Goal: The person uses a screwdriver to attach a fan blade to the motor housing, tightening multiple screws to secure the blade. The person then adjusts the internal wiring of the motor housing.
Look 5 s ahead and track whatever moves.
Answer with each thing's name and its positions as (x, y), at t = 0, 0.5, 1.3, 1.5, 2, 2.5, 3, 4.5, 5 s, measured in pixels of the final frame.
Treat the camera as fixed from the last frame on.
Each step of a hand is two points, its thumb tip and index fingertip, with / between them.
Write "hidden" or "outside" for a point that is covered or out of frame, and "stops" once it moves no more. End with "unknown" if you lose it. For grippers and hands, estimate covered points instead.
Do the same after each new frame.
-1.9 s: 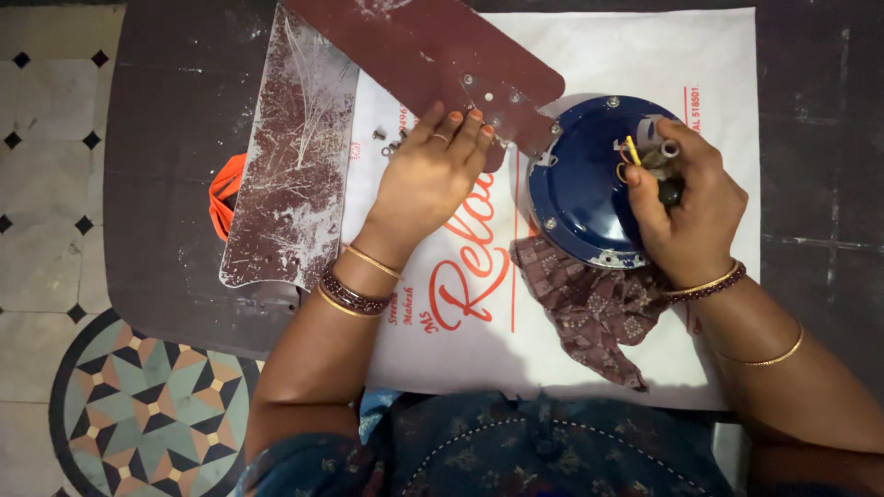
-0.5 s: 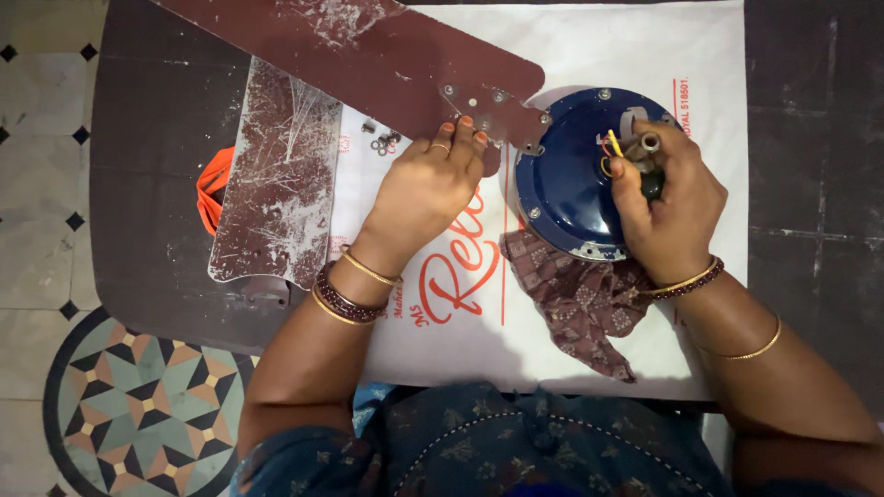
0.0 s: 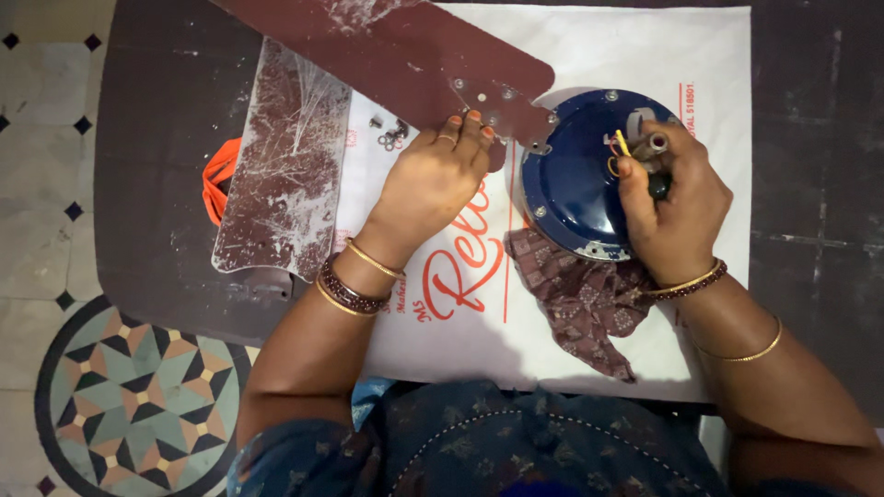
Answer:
green-handled screwdriver: (659, 185) (658, 184) (650, 177) (645, 175) (646, 173) (673, 140) (718, 86) (636, 95) (606, 98)
maroon fan blade with lightly chipped paint: (398, 55) (371, 71) (371, 71) (371, 71) (366, 63) (371, 63) stops
left hand: (471, 164)/(479, 129) (349, 85)/(365, 74) (369, 128)/(370, 119) (456, 136)/(451, 126) (528, 134)/(535, 120) (527, 145)/(541, 130) (523, 151)/(541, 140) (519, 152)/(524, 142) (516, 149)/(525, 134)
right hand: (623, 158)/(654, 133) (623, 164)/(653, 143) (621, 160)/(648, 136) (612, 156)/(641, 131) (596, 169)/(638, 117) (859, 120)/(843, 94) (743, 32)/(726, 48) (657, 88)/(647, 57) (618, 82)/(617, 66)

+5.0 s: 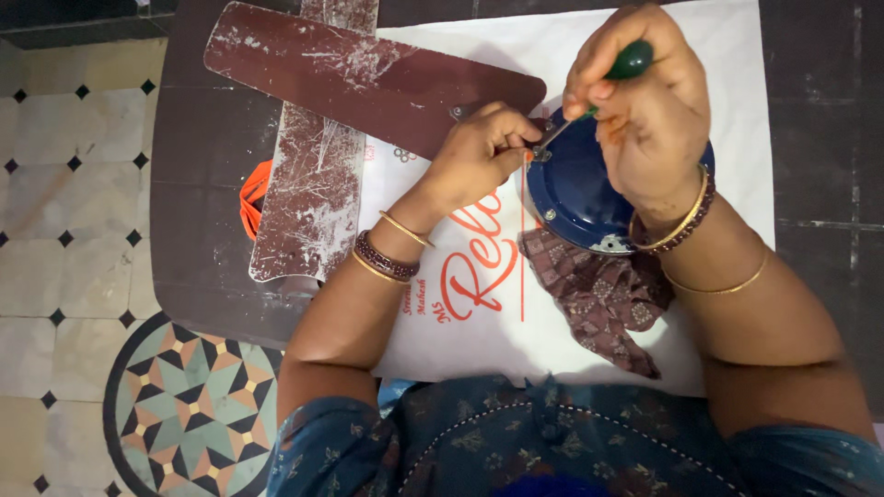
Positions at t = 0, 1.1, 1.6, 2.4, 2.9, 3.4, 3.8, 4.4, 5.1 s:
green-handled screwdriver: (597, 99) (589, 98) (570, 94) (555, 93) (545, 89) (562, 90) (550, 93) stops
left hand: (524, 153)/(532, 137) (520, 154)/(530, 139) (511, 151)/(534, 138) (536, 137)/(541, 119) (541, 138)/(535, 135) (543, 140)/(544, 129) (539, 136)/(543, 129) (534, 138)/(533, 135) (533, 141)/(531, 137)
right hand: (608, 84)/(604, 68) (599, 82)/(589, 57) (563, 66)/(565, 27) (561, 73)/(563, 36) (531, 104)/(545, 65) (545, 91)/(569, 51) (547, 98)/(552, 47) (561, 83)/(562, 36) (557, 84)/(555, 32)

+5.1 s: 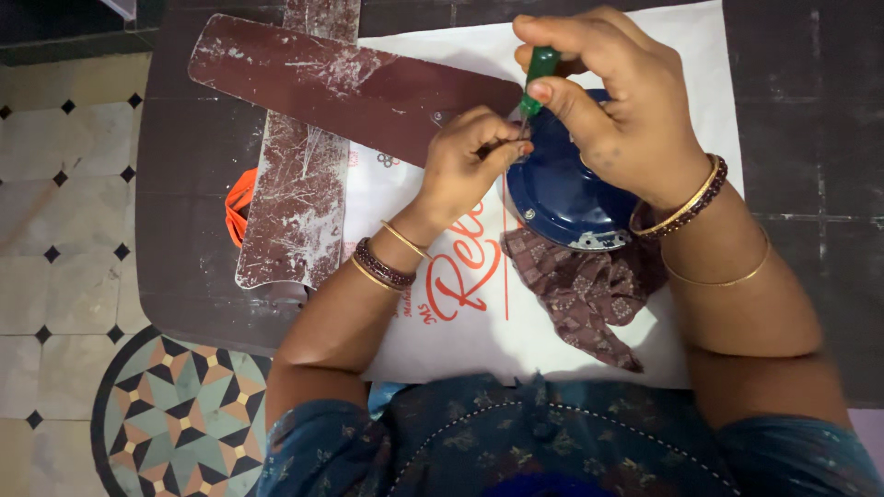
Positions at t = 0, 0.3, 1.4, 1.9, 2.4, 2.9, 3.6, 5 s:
green-handled screwdriver: (533, 94) (531, 88) (542, 86) (543, 92) (546, 93) (542, 84) (555, 95) (545, 90)
left hand: (517, 144)/(515, 140) (519, 144)/(516, 138) (516, 154)/(519, 135) (512, 161)/(521, 125) (517, 165)/(510, 151) (523, 168)/(514, 153) stops
right hand: (536, 87)/(532, 37) (518, 102)/(531, 48) (521, 100)/(540, 40) (551, 83)/(547, 38) (537, 92)/(559, 31) (550, 59)/(548, 17) (543, 90)/(558, 30) (546, 78)/(551, 18)

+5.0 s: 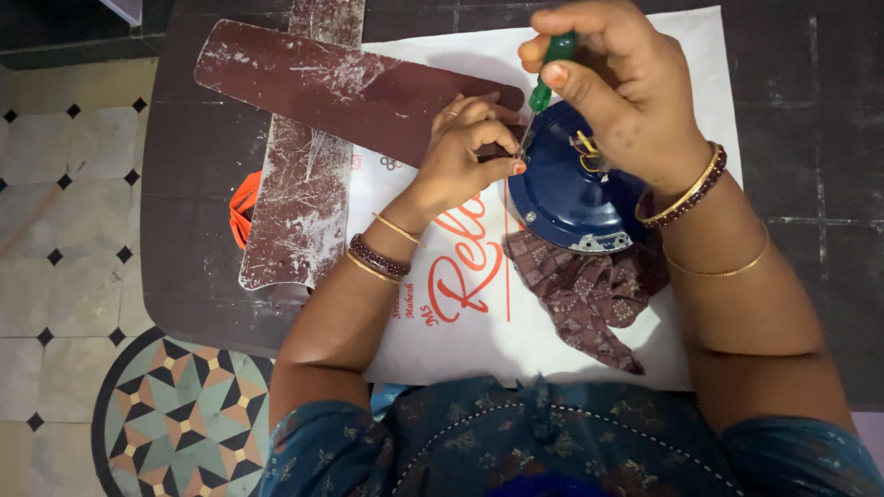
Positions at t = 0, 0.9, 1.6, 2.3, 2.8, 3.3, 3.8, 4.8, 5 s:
right hand: (544, 77)/(548, 18) (524, 86)/(540, 52) (556, 73)/(561, 28) (525, 88)/(535, 33) (534, 90)/(534, 34) (528, 84)/(533, 24) (541, 84)/(544, 9) (536, 92)/(533, 5) (511, 98)/(514, 27)

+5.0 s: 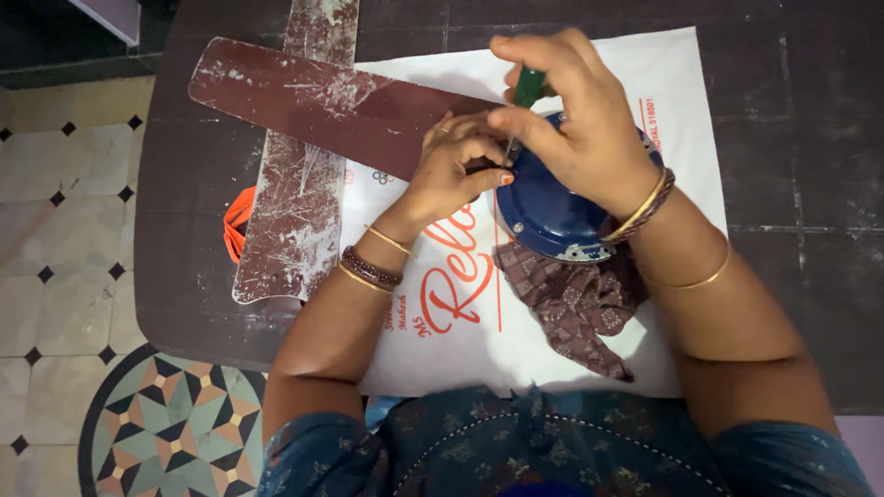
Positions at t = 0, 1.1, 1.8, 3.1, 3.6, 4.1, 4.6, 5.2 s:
green-handled screwdriver: (524, 102) (531, 102) (533, 110) (621, 80) (517, 112) (448, 105) (467, 111) (480, 114)
left hand: (510, 182)/(501, 164) (510, 180)/(504, 166) (509, 181)/(501, 170) (513, 182)/(516, 138) (510, 158)/(503, 152) (476, 125)/(471, 107) (492, 135)/(483, 129) (503, 137)/(494, 130)
right hand: (503, 112)/(505, 46) (519, 78)/(535, 44) (527, 112)/(522, 43) (675, 32)/(668, 9) (485, 116)/(503, 86) (536, 137)/(528, 115) (533, 124)/(523, 120) (537, 135)/(523, 132)

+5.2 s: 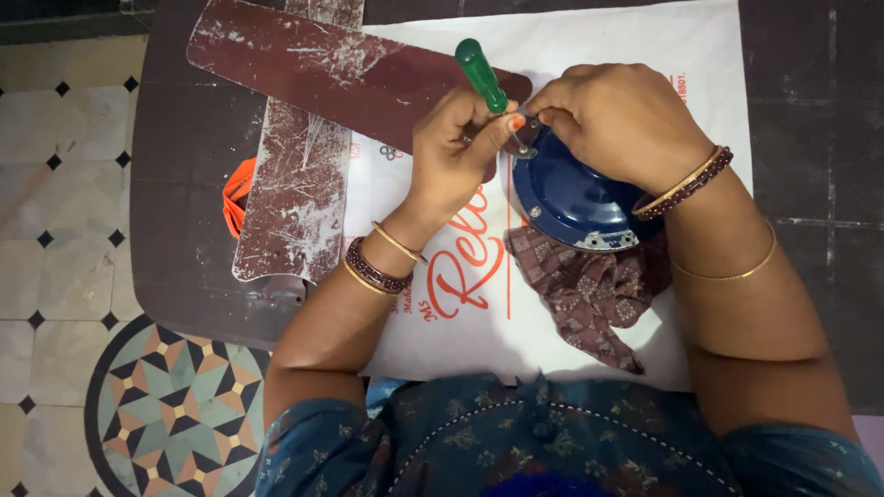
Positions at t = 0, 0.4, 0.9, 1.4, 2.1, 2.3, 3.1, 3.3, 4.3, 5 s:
green-handled screwdriver: (492, 94) (508, 93) (525, 93) (538, 87) (537, 94) (540, 93) (539, 84) (544, 90) (535, 90) (526, 82)
maroon fan blade with lightly chipped paint: (359, 76) (359, 76) (339, 80) (346, 84) (343, 84) (342, 83) (342, 78) stops
left hand: (515, 119)/(505, 112) (516, 128)/(519, 117) (520, 156)/(513, 129) (517, 163)/(514, 147) (517, 162)/(512, 144) (515, 161)/(508, 147) (513, 163)/(504, 147) (510, 164)/(507, 149) (506, 159)/(508, 147) (501, 157)/(509, 144)
right hand: (552, 118)/(537, 114) (554, 104)/(555, 6) (509, 99)/(511, 30) (515, 84)/(529, 35) (524, 99)/(553, 23) (531, 89)/(560, 42) (524, 69)/(551, 14) (533, 63)/(575, 9) (528, 83)/(546, 40) (523, 80)/(530, 16)

